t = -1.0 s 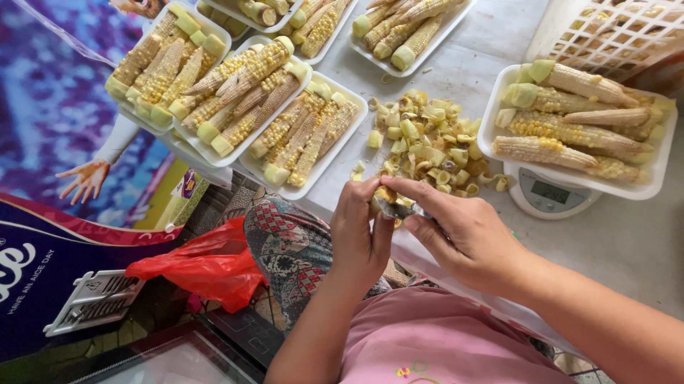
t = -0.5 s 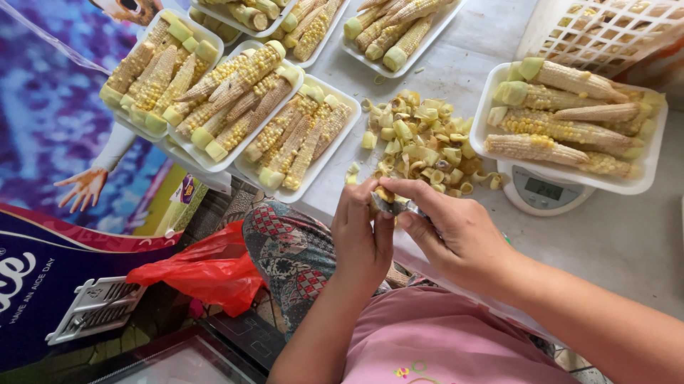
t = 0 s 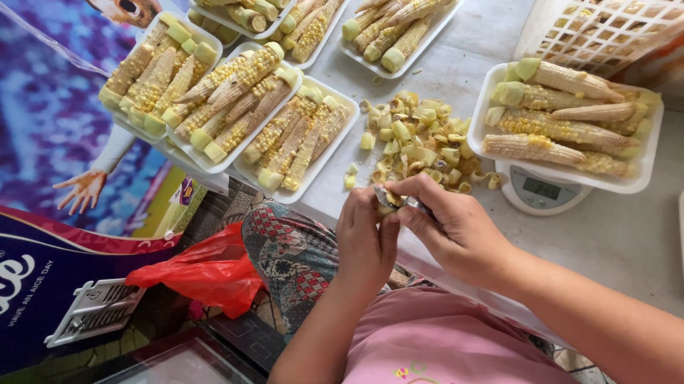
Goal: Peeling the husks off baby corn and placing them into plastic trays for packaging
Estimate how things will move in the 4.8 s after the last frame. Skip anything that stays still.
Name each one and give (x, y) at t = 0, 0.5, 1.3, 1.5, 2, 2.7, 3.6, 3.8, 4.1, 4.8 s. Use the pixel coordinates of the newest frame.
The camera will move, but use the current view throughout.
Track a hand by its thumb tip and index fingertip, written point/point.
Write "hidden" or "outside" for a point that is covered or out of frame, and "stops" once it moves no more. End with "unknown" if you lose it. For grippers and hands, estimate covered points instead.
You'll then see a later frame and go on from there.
short baby corn cob: (386, 204) (386, 207) (377, 193) (383, 199) (389, 204) (398, 208) (379, 196) (382, 200) (392, 201) (399, 212)
utility knife with green slider: (417, 207) (413, 205) (424, 218) stops
left hand: (392, 212)/(383, 194) (384, 211)/(390, 203) (377, 202)/(385, 177) (398, 205)/(386, 174) (396, 211)/(389, 181) (402, 213)/(399, 194) (385, 204)/(386, 183) (386, 207)/(386, 184) (396, 214)/(383, 196) (404, 220)/(395, 200)
right hand: (402, 214)/(389, 192) (402, 213)/(393, 199) (422, 177)/(426, 174) (428, 180)/(416, 188) (405, 209)/(396, 186) (417, 189)/(413, 189) (434, 169)/(435, 155) (415, 179)/(412, 181) (409, 195)/(409, 199) (412, 192)/(418, 196)

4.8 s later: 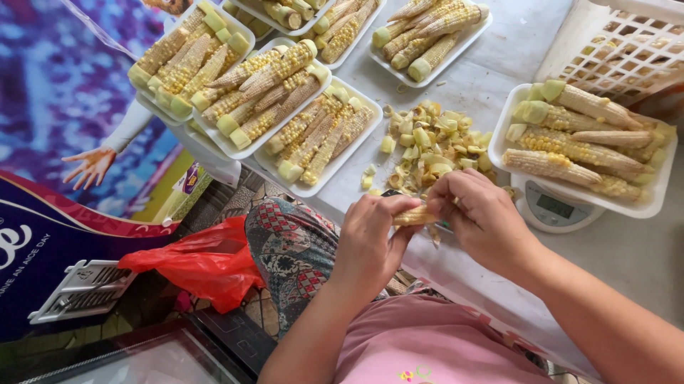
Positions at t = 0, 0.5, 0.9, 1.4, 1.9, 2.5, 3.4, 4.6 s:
short baby corn cob: (416, 215) (406, 209) (417, 217) (394, 202) (398, 209) (408, 205) (378, 210) (397, 194)
left hand: (420, 223)/(415, 202) (414, 219)/(404, 194) (425, 226)/(421, 200) (412, 209)/(389, 178) (413, 215)/(391, 179) (413, 218)/(395, 180) (383, 215)/(370, 192) (344, 206)/(358, 221)
right hand: (430, 197)/(436, 202) (412, 212)/(415, 191) (428, 198)/(430, 206) (414, 214)/(418, 202) (434, 190)/(432, 177) (442, 194)/(443, 201) (427, 200)/(432, 195) (413, 213)/(408, 199)

